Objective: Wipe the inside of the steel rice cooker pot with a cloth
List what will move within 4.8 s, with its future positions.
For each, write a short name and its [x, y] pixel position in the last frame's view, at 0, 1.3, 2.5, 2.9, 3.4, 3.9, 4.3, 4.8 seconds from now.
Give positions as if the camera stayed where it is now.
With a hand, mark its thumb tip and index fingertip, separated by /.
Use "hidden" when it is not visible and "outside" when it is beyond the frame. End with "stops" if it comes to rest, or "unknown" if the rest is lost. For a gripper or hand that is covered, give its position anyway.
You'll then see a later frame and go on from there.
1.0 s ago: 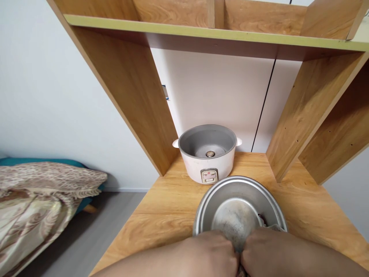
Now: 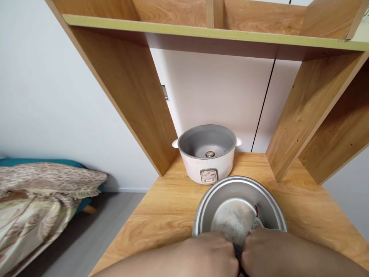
patterned cloth: [257, 225] [267, 228] [270, 225] [259, 225] [273, 226] [270, 226] [257, 225] [272, 226]

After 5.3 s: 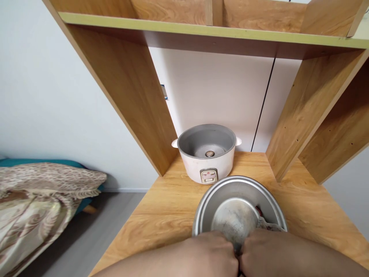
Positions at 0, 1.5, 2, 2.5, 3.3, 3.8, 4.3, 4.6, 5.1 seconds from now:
patterned cloth: [265, 225] [269, 225] [273, 226] [258, 223] [272, 226] [259, 223] [257, 224] [260, 224] [271, 225]

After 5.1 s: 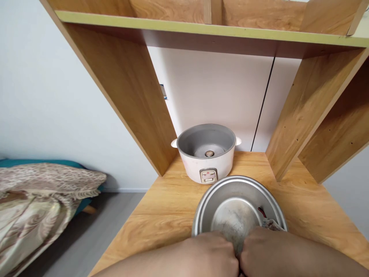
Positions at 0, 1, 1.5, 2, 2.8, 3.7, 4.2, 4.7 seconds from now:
patterned cloth: [270, 225] [270, 225] [260, 223] [270, 225] [259, 223] [270, 223] [260, 222] [269, 223]

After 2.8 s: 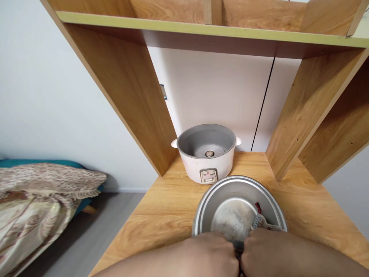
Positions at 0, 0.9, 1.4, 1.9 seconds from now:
patterned cloth: [259, 223] [270, 223] [260, 222] [269, 223]

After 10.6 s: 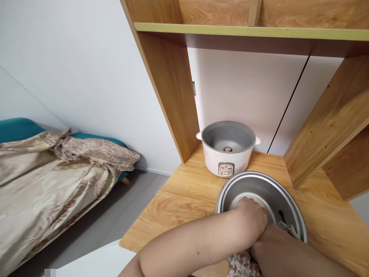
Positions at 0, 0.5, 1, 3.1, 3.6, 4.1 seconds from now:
patterned cloth: hidden [245, 262] [245, 263] [273, 223] stops

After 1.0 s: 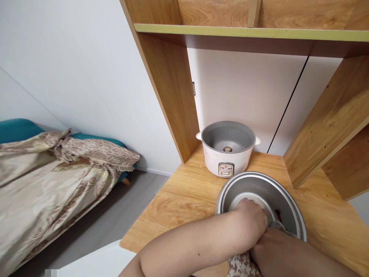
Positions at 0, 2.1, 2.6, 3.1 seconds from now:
patterned cloth: [245, 263] [273, 223] stops
right hand: [244, 273]/[236, 259] outside outside outside

